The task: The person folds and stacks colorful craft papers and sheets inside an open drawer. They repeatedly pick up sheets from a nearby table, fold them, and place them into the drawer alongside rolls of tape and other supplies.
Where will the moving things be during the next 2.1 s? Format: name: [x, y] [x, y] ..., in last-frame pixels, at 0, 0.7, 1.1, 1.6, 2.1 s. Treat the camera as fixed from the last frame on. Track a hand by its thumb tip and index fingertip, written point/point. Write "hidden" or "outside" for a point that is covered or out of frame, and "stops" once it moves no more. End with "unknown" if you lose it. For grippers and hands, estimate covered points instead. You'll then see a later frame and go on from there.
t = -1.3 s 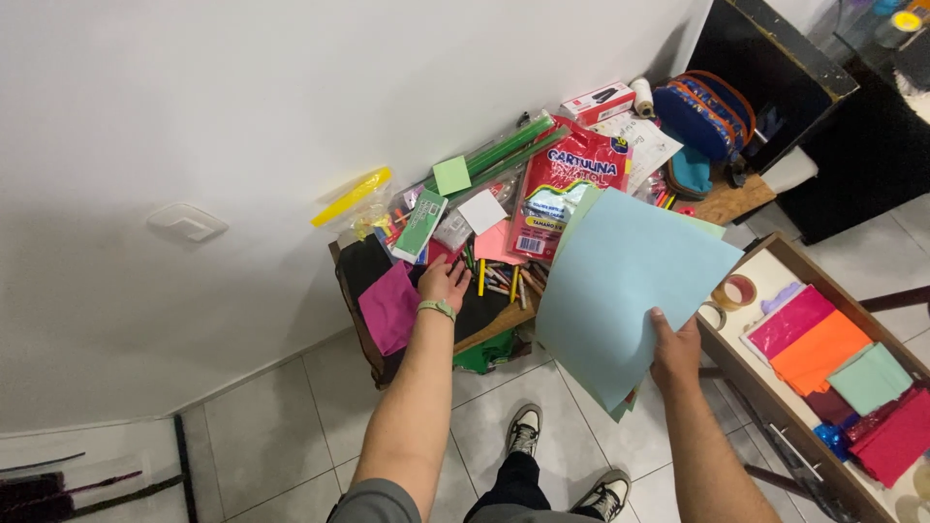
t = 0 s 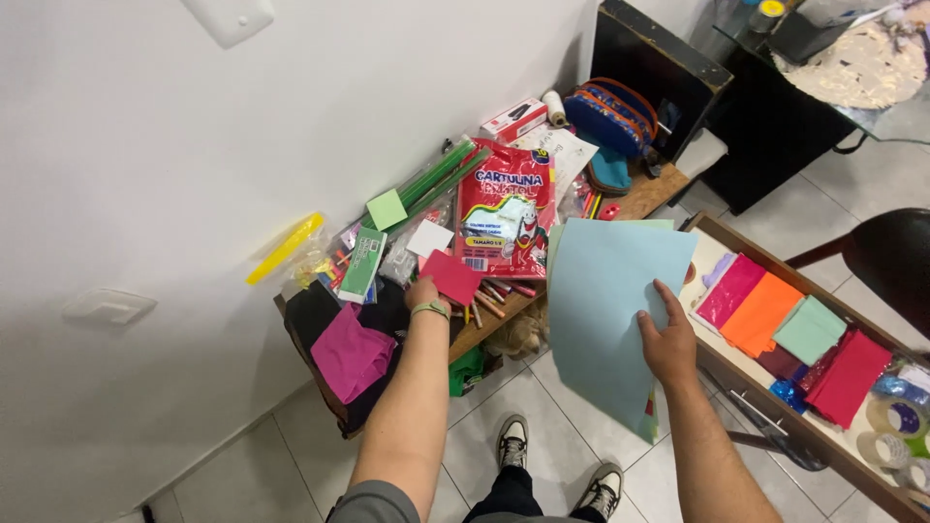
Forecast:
stack of light blue and green paper sheets: [613, 317] [710, 347] [898, 443] outside outside
small red and pink folded papers: [452, 276] [569, 246] [751, 305] [825, 337] [810, 362]
left hand: [432, 272]/[421, 282] [537, 243]/[542, 245] [735, 292]/[725, 281] [819, 318]/[802, 306] [805, 345]/[790, 343]
right hand: [644, 315]/[658, 282] [754, 351]/[758, 325] outside outside outside

